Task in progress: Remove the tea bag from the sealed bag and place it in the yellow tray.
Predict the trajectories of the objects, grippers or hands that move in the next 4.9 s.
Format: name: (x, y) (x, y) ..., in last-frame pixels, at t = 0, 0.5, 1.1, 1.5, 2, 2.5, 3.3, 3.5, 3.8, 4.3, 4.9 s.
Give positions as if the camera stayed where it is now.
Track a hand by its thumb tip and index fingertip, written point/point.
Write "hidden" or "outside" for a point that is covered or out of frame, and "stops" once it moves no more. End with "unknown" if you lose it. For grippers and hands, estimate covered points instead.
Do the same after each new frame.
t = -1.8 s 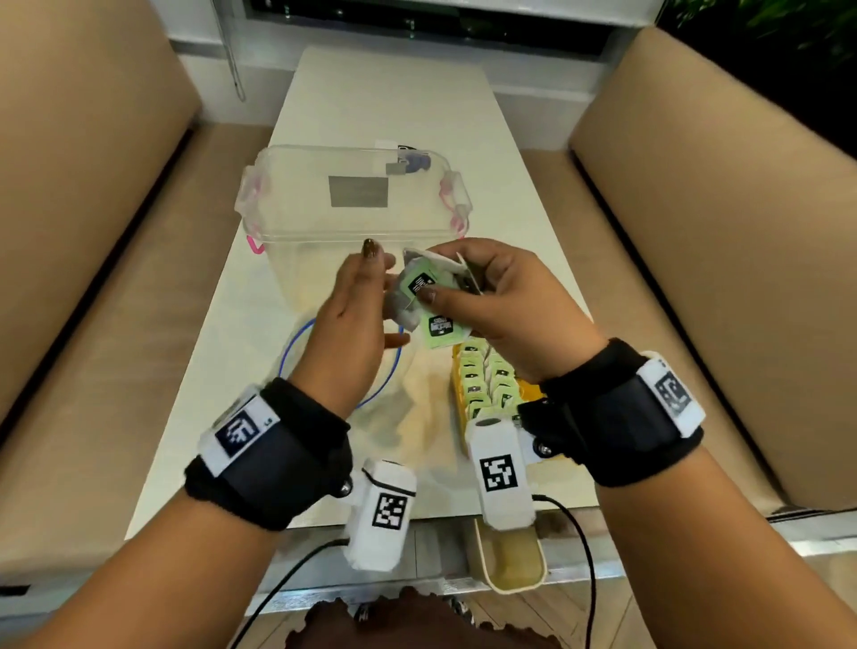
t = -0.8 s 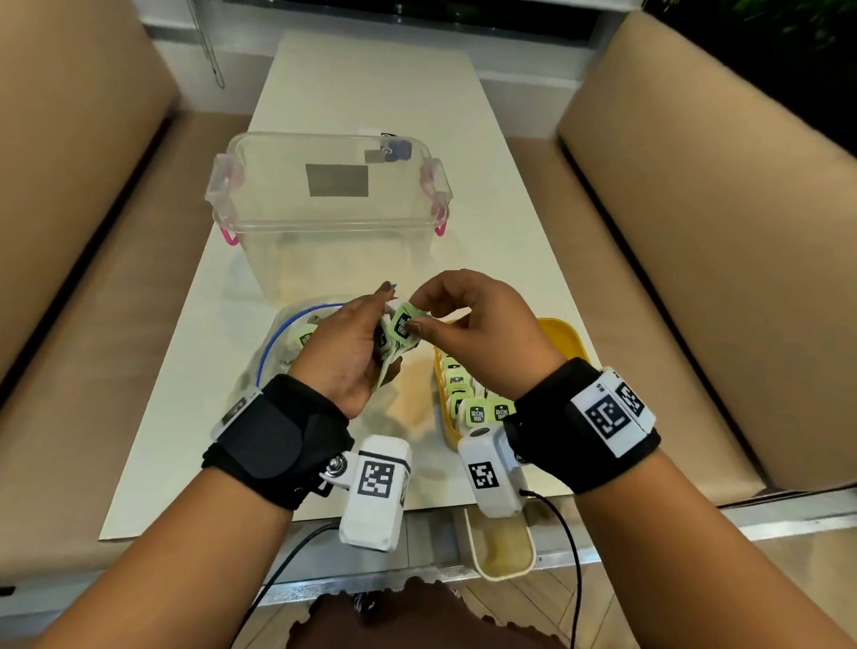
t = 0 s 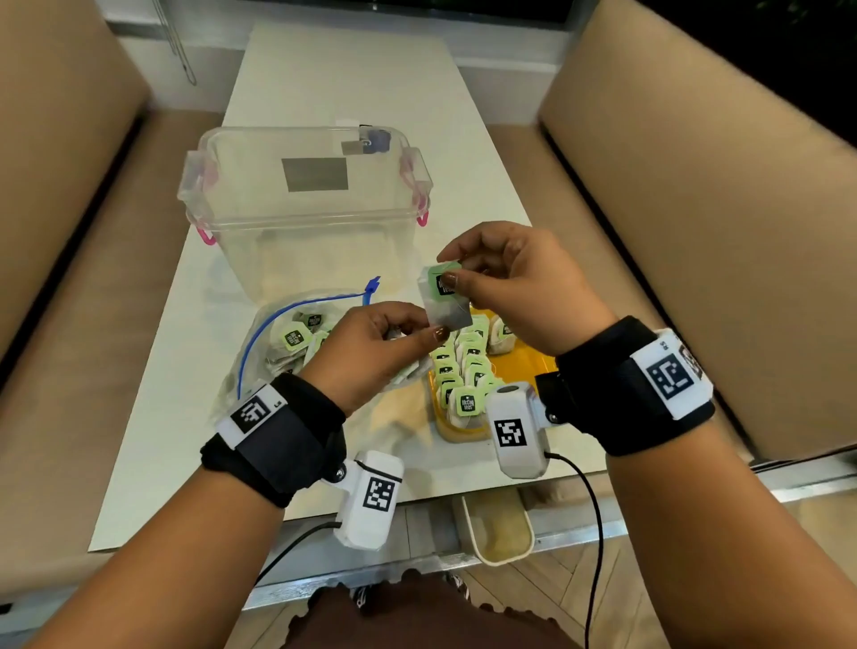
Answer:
bunch of green-tagged tea bags: (404, 364) (423, 383) (423, 393) (419, 395) (416, 384) (419, 364) hidden hidden hidden hidden hidden
green-tagged tea bag: (445, 294) (500, 347) (501, 397) stops
green-tagged tea bag: hidden hidden hidden hidden hidden hidden (454, 336) (465, 337) (477, 323) (507, 329) (500, 344)
left hand: (441, 329)/(440, 336) (452, 350)/(441, 347) (448, 354)/(433, 350) (447, 352)/(432, 350) (417, 329)/(429, 350) (429, 301)/(421, 341) (452, 328)/(456, 333) (466, 322)/(464, 323) (468, 339)/(459, 334) (444, 344)/(430, 343) (438, 358)/(419, 346)
right hand: (444, 275)/(438, 263) (500, 332)/(504, 329) (505, 381)/(504, 379) (500, 385)/(497, 386) (504, 376)/(499, 373) (445, 361)/(442, 347) (463, 329)/(466, 322) (478, 331)/(478, 333) (493, 324)/(499, 320) (530, 307)/(522, 308) (513, 318)/(507, 319)

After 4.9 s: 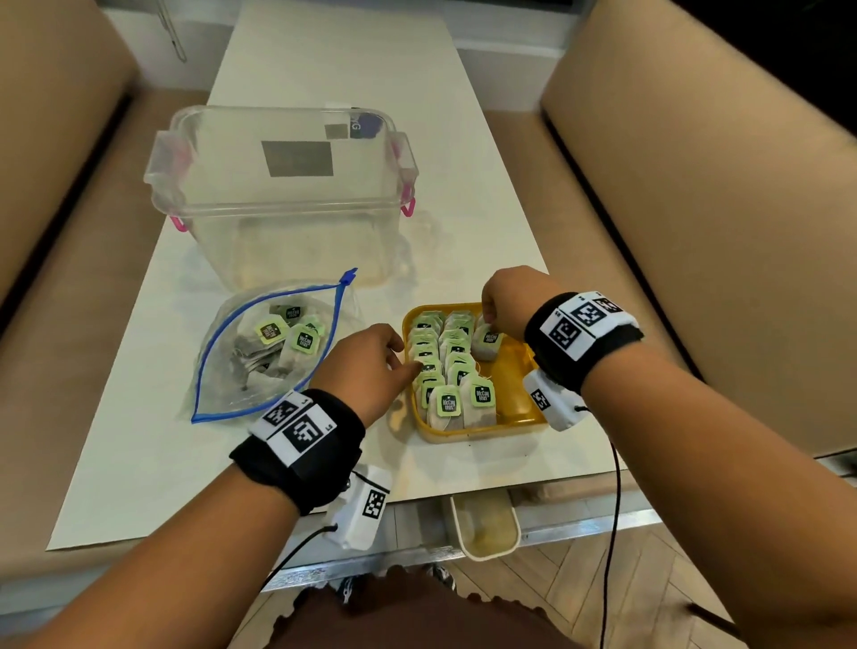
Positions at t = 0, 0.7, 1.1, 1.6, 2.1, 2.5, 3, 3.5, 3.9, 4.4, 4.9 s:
green-tagged tea bag: hidden hidden hidden (436, 320) (483, 312) (533, 329) (521, 330) stops
green-tagged tea bag: hidden hidden hidden hidden hidden hidden hidden hidden (417, 338) (453, 325) (454, 318)
left hand: (419, 356)/(400, 342) (372, 260)/(411, 305) (373, 265)/(404, 300) (418, 316)/(423, 325) (432, 339)/(416, 337) (424, 366)/(404, 347) (423, 368)/(405, 347) (383, 330)/(405, 331) (401, 309)/(401, 285) (439, 342)/(441, 319) (454, 343)/(456, 325)
right hand: (500, 315)/(495, 316) (399, 328)/(424, 347) (400, 333)/(407, 340) (454, 293)/(457, 303) (497, 295)/(492, 293) (533, 313)/(533, 307) (531, 306)/(531, 299) (510, 298)/(522, 281) (417, 358)/(445, 358) (470, 304)/(468, 297) (462, 296)/(454, 298)

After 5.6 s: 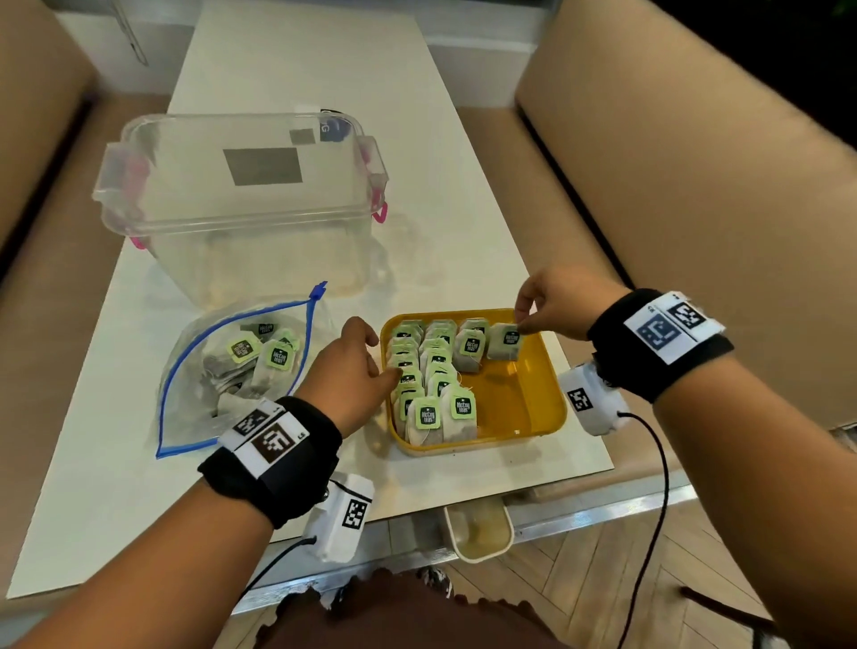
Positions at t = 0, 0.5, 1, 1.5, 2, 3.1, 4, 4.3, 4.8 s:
clear zip bag with blue seal: (236, 367) (236, 367) (236, 367) (235, 370) (255, 372) (222, 375) (224, 368) stops
bunch of green-tagged tea bags: hidden hidden hidden hidden hidden (244, 332) (408, 322) (391, 320) (399, 329)
green-tagged tea bag: hidden hidden hidden hidden hidden hidden (431, 327) (445, 328) (449, 330)
left hand: (398, 367)/(378, 344) (397, 371)/(383, 347) (399, 359)/(375, 343) (194, 395)/(205, 356) (150, 408)/(199, 342) (151, 335)/(185, 322) (416, 307)/(423, 307) (400, 305)/(401, 274) (442, 312)/(437, 324)
right hand: (517, 324)/(517, 320) (517, 321)/(517, 321) (504, 309)/(514, 297) (235, 358)/(222, 362) (225, 360)/(239, 366) (256, 334)/(278, 320) (455, 299)/(457, 301) (472, 302)/(470, 293) (455, 291)/(449, 298)

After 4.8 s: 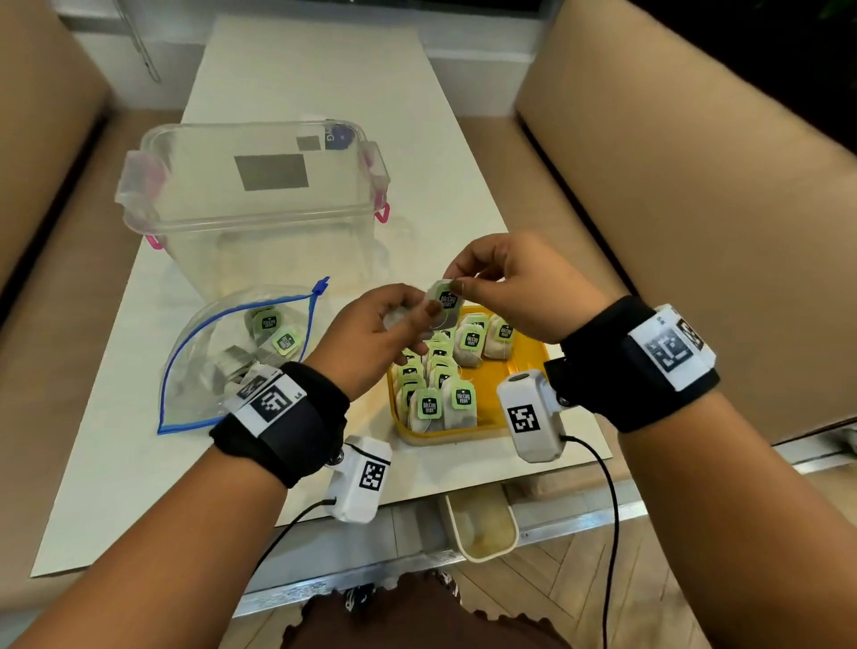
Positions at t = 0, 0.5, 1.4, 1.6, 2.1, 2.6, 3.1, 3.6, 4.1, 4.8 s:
bunch of green-tagged tea bags: (400, 317) (385, 334) (377, 337) (386, 337) (387, 337) (380, 327) (379, 337) (378, 345) (388, 361) (396, 346)
green-tagged tea bag: (443, 304) (478, 341) (462, 358) (462, 358) (462, 358) (462, 358) (462, 358) (462, 358) hidden hidden
green-tagged tea bag: hidden hidden hidden hidden (428, 331) (418, 338) (424, 324) (487, 364) (473, 365) (469, 359)
left hand: (441, 300)/(436, 313) (411, 329)/(415, 328) (390, 341)/(383, 300) (409, 339)/(397, 310) (421, 353)/(424, 292) (415, 324)/(399, 323) (416, 341)/(411, 343) (405, 349)/(396, 350) (413, 368)/(406, 360) (412, 356)/(406, 327)
right hand: (452, 280)/(447, 288) (494, 316)/(492, 314) (446, 307)/(456, 307) (402, 316)/(409, 304) (443, 322)/(436, 322) (416, 302)/(421, 333) (439, 306)/(434, 304) (492, 348)/(492, 344) (490, 349)/(496, 352) (428, 319)/(424, 313)

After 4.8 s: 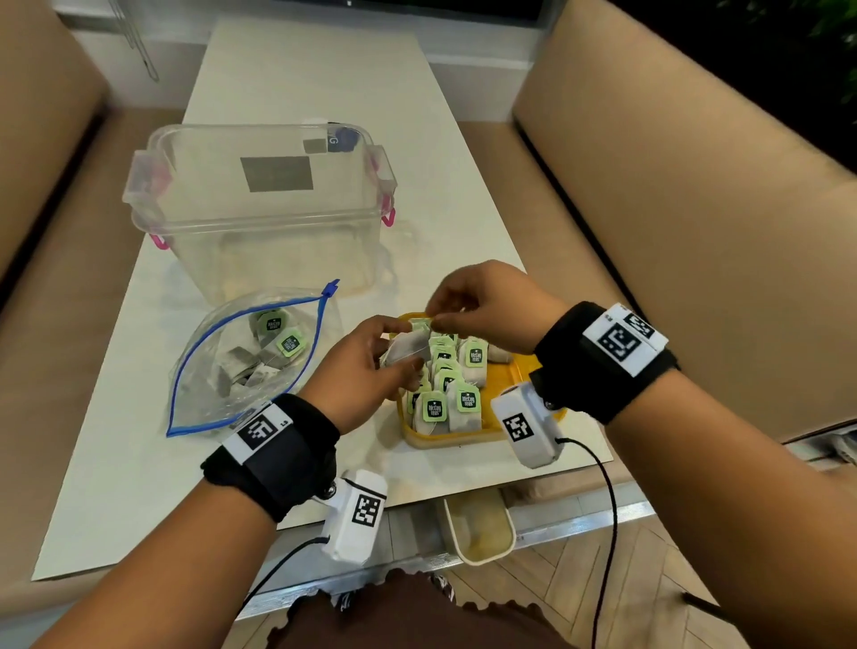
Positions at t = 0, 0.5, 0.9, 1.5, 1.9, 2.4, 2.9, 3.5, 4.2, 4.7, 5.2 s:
green-tagged tea bag: hidden (433, 315) (437, 332) (430, 310) (443, 297) (483, 323) (507, 350) (511, 360) (511, 360) hidden hidden
green-tagged tea bag: hidden (393, 337) (400, 331) (389, 324) (397, 334) (402, 353) (396, 354) (414, 341) (440, 332) (510, 350) (511, 359)
left hand: (419, 360)/(413, 330) (415, 331)/(416, 333) (418, 323)/(440, 319) (413, 310)/(413, 275) (425, 326)/(427, 326) (431, 348)/(428, 346) (417, 346)/(421, 339) (418, 328)/(415, 321) (440, 351)/(442, 339) (400, 348)/(388, 330) (398, 368)/(387, 339)
right hand: (436, 322)/(432, 317) (450, 311)/(445, 311) (444, 322)/(434, 325) (446, 319)/(445, 318) (447, 311)/(451, 299) (499, 308)/(500, 306) (518, 334)/(518, 330) (455, 328)/(461, 330) (462, 321)/(459, 318) (520, 330)/(522, 328) (521, 339)/(524, 335)

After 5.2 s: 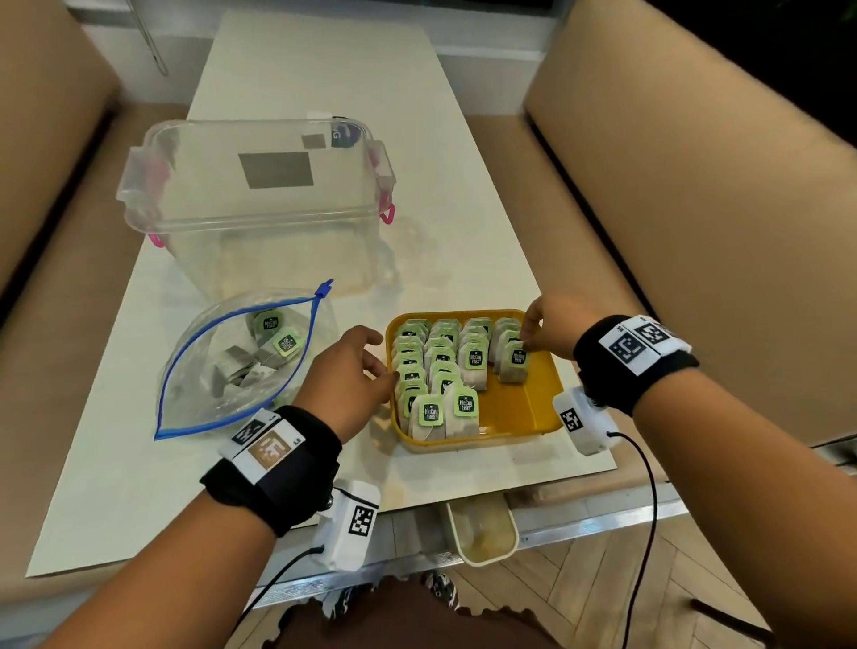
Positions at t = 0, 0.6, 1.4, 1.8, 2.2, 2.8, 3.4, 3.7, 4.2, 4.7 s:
clear zip bag with blue seal: (240, 359) (262, 360) (273, 379) (256, 375) (260, 373) (259, 353) (250, 359) (224, 358) stops
green-tagged tea bag: (513, 361) (496, 364) (461, 369) (461, 369) (461, 369) (461, 369) hidden hidden hidden hidden
bunch of green-tagged tea bags: hidden hidden hidden hidden (200, 391) (208, 375) (293, 298) (318, 323) (367, 332) (374, 329)
left hand: (394, 370)/(384, 340) (258, 329)/(263, 325) (181, 435)/(219, 363) (160, 429)/(198, 357) (154, 423)/(194, 350) (177, 402)/(193, 316) (174, 315)/(214, 312) (282, 260)/(330, 270) (360, 300)/(366, 305) (360, 293)/(359, 307)
right hand: (522, 342)/(526, 338) (342, 320)/(342, 325) (220, 397)/(224, 390) (194, 396)/(210, 399) (192, 394)/(208, 390) (227, 374)/(216, 376) (285, 310)/(277, 300) (294, 338)/(302, 333) (369, 347)/(371, 320) (403, 313)/(416, 318)

